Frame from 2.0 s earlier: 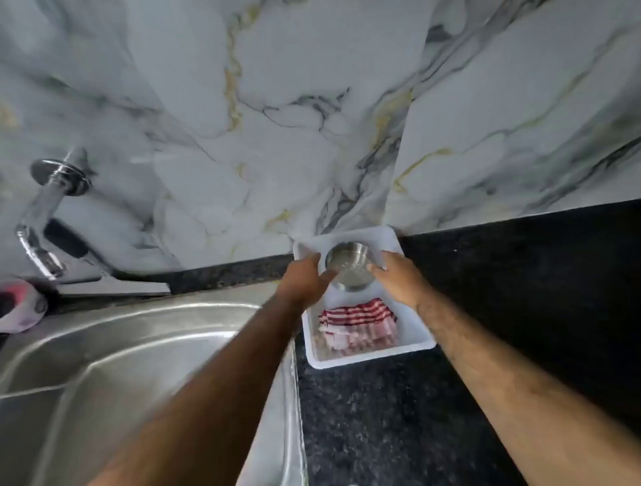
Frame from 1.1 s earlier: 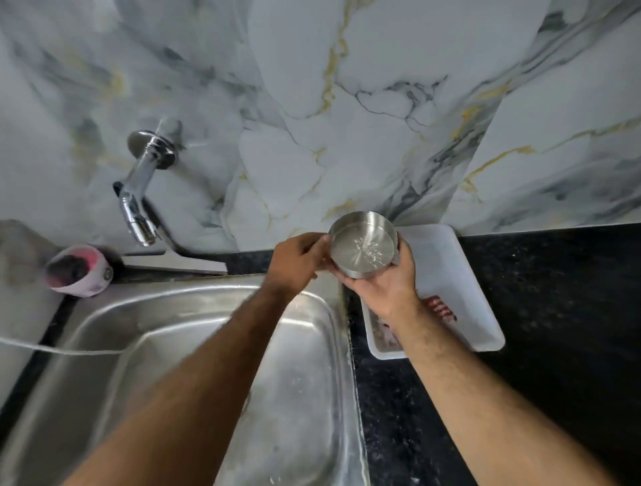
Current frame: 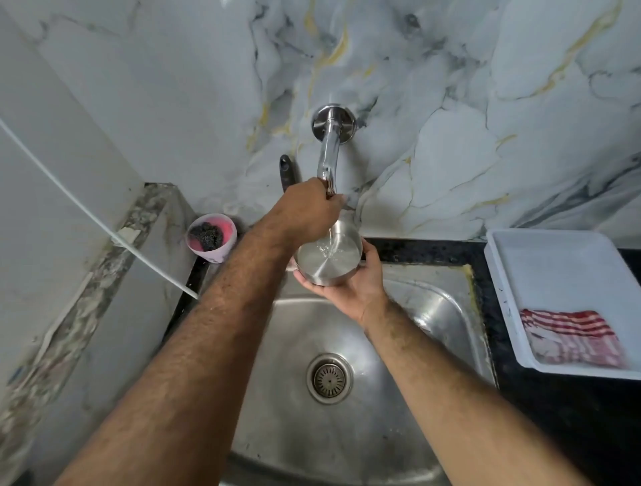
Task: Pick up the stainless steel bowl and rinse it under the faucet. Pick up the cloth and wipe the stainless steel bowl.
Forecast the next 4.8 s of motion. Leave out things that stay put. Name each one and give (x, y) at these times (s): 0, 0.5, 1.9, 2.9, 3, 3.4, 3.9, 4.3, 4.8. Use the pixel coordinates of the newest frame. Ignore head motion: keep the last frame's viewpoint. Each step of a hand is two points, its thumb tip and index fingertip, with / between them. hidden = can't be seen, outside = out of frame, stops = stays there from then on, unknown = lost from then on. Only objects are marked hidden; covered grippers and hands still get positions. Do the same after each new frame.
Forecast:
stainless steel bowl: (329, 255) (328, 254) (440, 278) outside outside (485, 253) (398, 228) (391, 236) (425, 245)
red and white striped cloth: (572, 337) (572, 337) (572, 337) (560, 295) (564, 287) (483, 265) (380, 237) (371, 232) (419, 266)
chrome faucet handle: (327, 182) (327, 185) (328, 198) stops
left hand: (341, 190)/(324, 203) (346, 190)/(326, 206) (370, 227)/(351, 243) (579, 290)/(570, 286) (584, 271)/(585, 264) (458, 263)/(456, 251) (374, 255)/(382, 247) (364, 247)/(369, 250) (411, 284)/(403, 282)
right hand: (345, 235)/(314, 238) (341, 236)/(305, 236) (454, 254)/(426, 257) outside outside/(639, 245) (492, 231)/(474, 201) (399, 210)/(388, 182) (391, 210)/(381, 190) (463, 219)/(414, 228)

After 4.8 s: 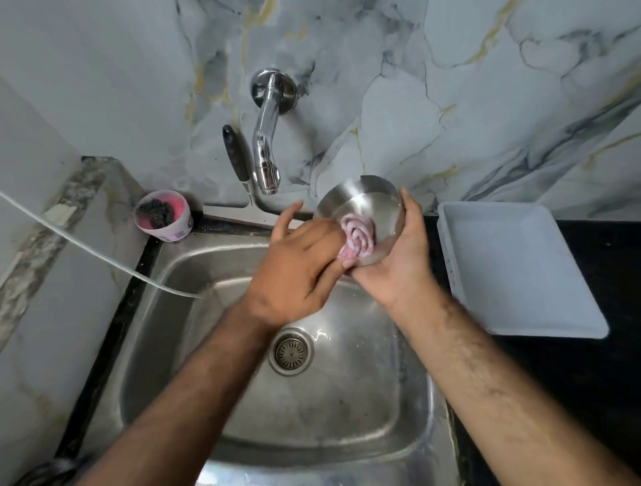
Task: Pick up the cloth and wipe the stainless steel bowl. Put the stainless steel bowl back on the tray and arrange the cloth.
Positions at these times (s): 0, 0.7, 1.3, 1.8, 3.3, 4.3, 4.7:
stainless steel bowl: (363, 215) (367, 254) (363, 257) (355, 236) (359, 235) (463, 217) (493, 242)
red and white striped cloth: (356, 236) (339, 248) (315, 247) (308, 225) (333, 242) (355, 228) (384, 258)
left hand: (343, 253)/(340, 252) (337, 216)/(352, 226) (301, 230)/(305, 217) (297, 197)/(301, 186) (345, 225)/(357, 229) (361, 205)/(360, 203) (370, 256)/(382, 259)
right hand: (398, 189)/(351, 198) (379, 201)/(381, 228) (393, 240)/(364, 241) (392, 203)/(357, 209) (369, 202)/(329, 215) (487, 197)/(465, 202) (512, 236)/(505, 235)

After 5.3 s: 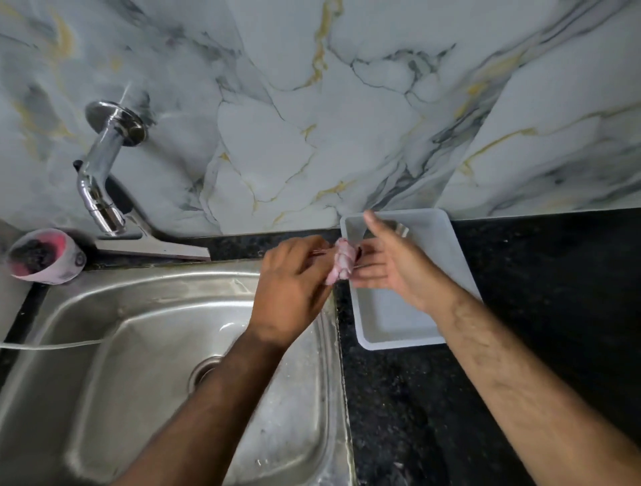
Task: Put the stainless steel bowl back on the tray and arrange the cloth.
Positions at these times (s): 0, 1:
red and white striped cloth: (343, 260) (407, 304)
left hand: (334, 272)/(335, 249) (388, 290)/(380, 281)
right hand: (359, 219)/(343, 253) (426, 291)/(430, 289)

